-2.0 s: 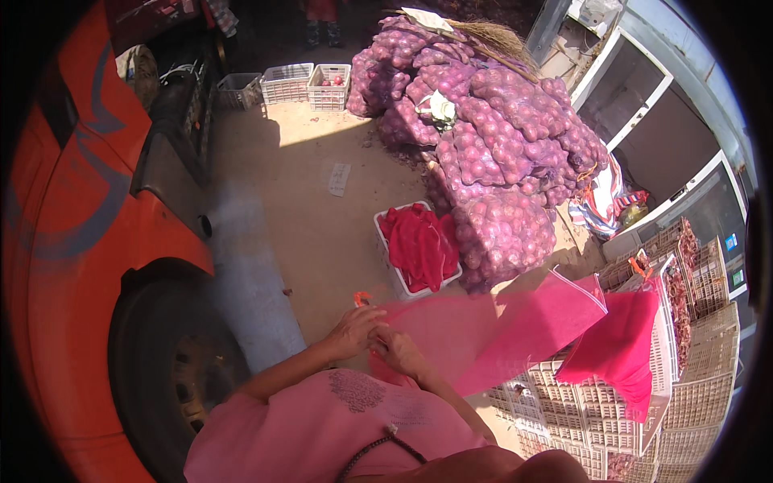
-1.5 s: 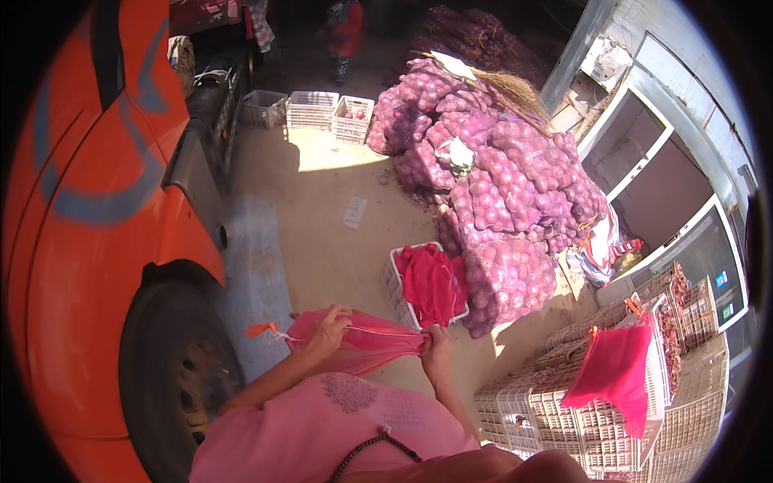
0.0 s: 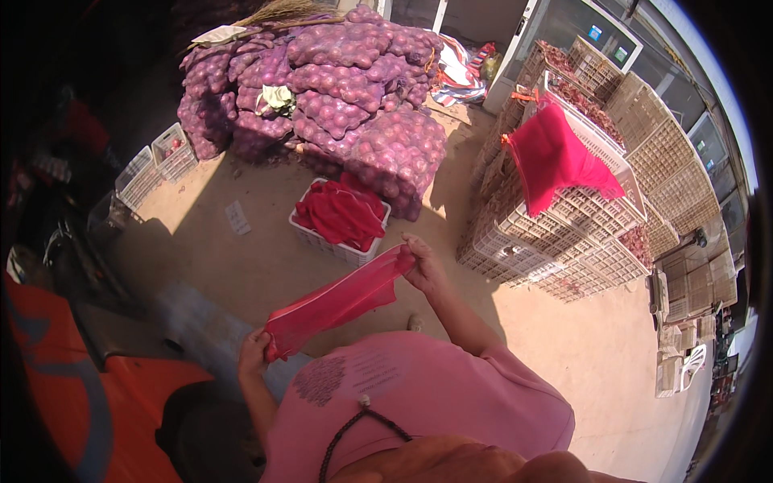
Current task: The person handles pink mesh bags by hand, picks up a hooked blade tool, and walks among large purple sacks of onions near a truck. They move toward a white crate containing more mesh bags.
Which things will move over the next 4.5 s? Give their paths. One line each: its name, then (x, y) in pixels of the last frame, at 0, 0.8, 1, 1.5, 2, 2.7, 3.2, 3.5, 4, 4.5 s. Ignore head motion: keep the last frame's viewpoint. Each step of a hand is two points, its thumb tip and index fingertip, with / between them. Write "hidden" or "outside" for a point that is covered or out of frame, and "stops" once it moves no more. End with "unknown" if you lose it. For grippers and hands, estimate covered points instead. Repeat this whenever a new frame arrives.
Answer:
left hand: (259, 331)/(265, 327) (267, 318)/(268, 314) (272, 318)/(282, 316) (258, 313)/(258, 307) (242, 312)/(245, 305) (254, 328)/(267, 326) (261, 325)/(261, 318) (258, 326)/(271, 326) (260, 322)/(257, 317) (251, 323)/(264, 326)
right hand: (409, 241)/(404, 238) (401, 268)/(399, 263) (425, 249)/(415, 245) (402, 282)/(397, 276) (409, 277)/(395, 279) (416, 257)/(408, 254) (408, 284)/(405, 279) (412, 263)/(402, 264) (401, 286)/(399, 280) (411, 260)/(403, 258)

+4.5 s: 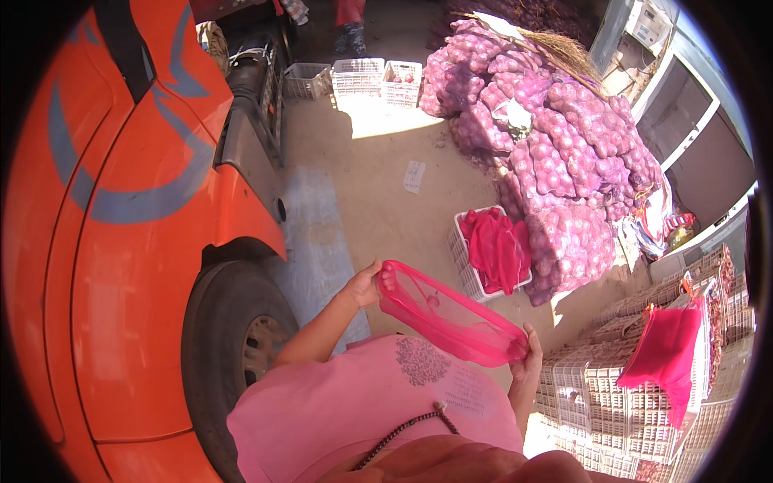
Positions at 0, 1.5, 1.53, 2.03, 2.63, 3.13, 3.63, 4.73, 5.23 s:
pink mesh bag: (449, 318) (462, 328) (461, 328) (437, 304) (450, 309) (457, 316) (437, 305) (444, 311) (449, 315)
left hand: (383, 259)/(389, 271) (408, 292)/(410, 300) (405, 285)/(410, 294) (377, 253)/(379, 248) (390, 256)/(397, 255) (398, 281)/(399, 291) (376, 254)/(379, 248) (388, 268)/(391, 261) (386, 264)/(391, 258)
right hand: (530, 332)/(525, 325) (535, 337)/(535, 329) (535, 336)/(534, 328) (499, 337)/(501, 329) (512, 341)/(513, 330) (533, 334)/(532, 327) (498, 339)/(499, 329) (514, 340)/(514, 334) (524, 340)/(518, 332)

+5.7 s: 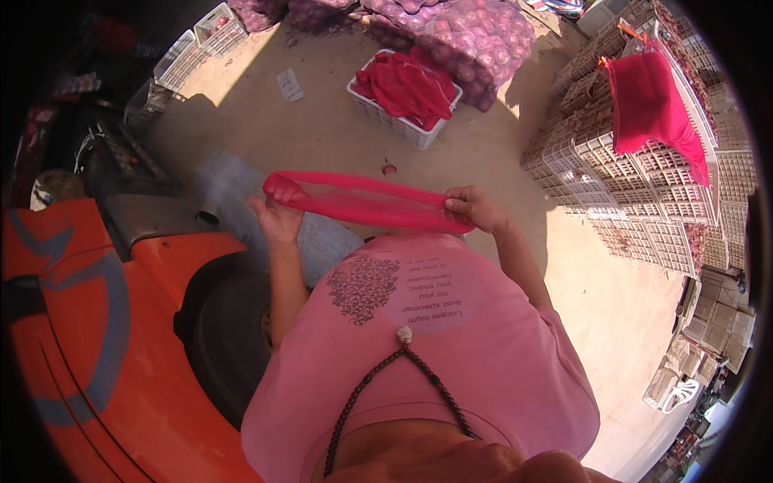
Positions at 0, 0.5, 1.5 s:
pink mesh bag: (368, 202) (400, 197) (382, 188)
left hand: (259, 194)/(274, 184) (316, 191)/(323, 184) (294, 189)/(291, 178)
right hand: (449, 202)/(446, 204) (487, 169)/(484, 166) (472, 181)/(471, 179)

